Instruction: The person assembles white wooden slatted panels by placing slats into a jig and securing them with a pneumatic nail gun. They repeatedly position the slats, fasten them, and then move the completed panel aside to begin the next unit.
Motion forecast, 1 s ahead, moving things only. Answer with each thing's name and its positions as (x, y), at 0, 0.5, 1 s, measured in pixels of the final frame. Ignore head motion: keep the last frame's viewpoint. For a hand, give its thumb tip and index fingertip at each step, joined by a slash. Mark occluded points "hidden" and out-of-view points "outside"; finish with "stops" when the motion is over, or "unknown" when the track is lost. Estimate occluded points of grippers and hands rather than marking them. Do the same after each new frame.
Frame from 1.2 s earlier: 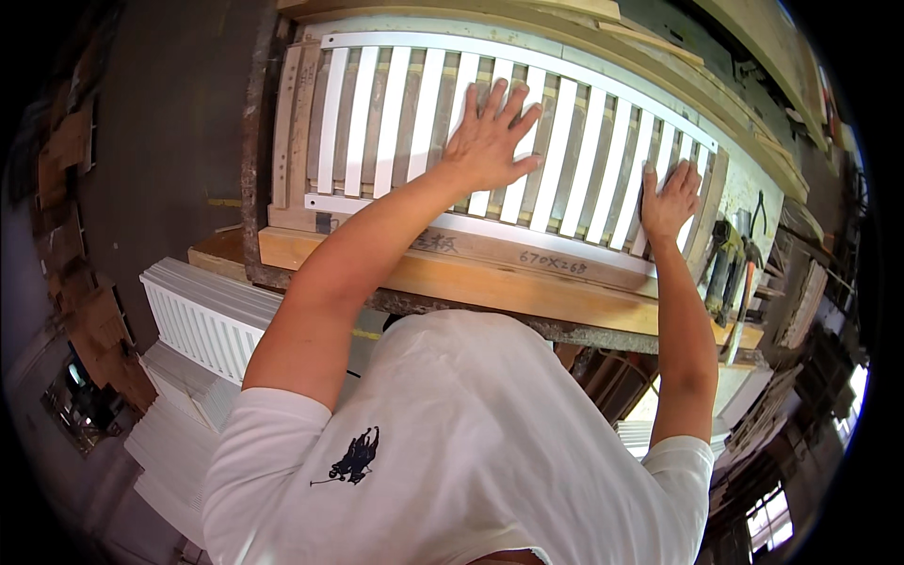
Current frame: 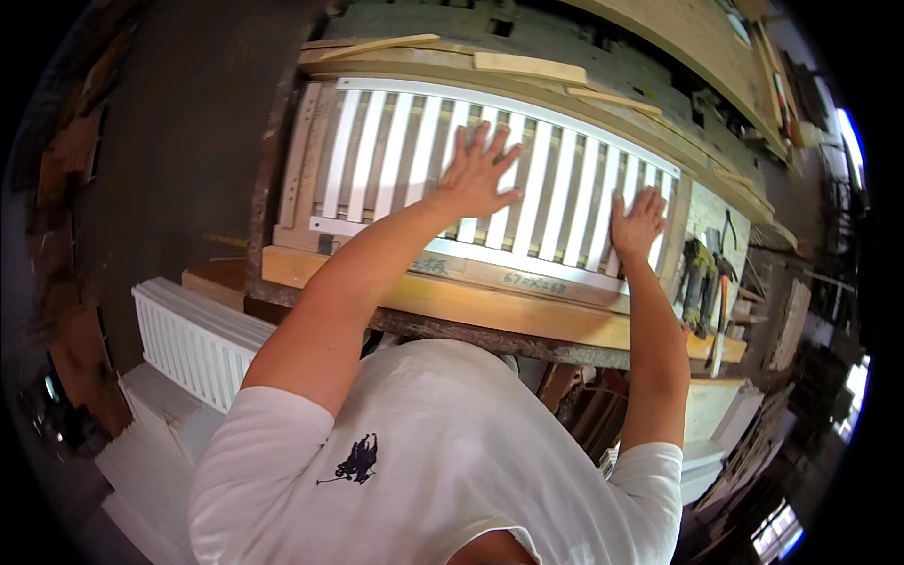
left hand: (518, 192)/(516, 144) (501, 189)/(503, 143) (494, 188)/(497, 145)
right hand: (615, 197)/(651, 188) (607, 194)/(643, 186) (687, 269)/(699, 264)

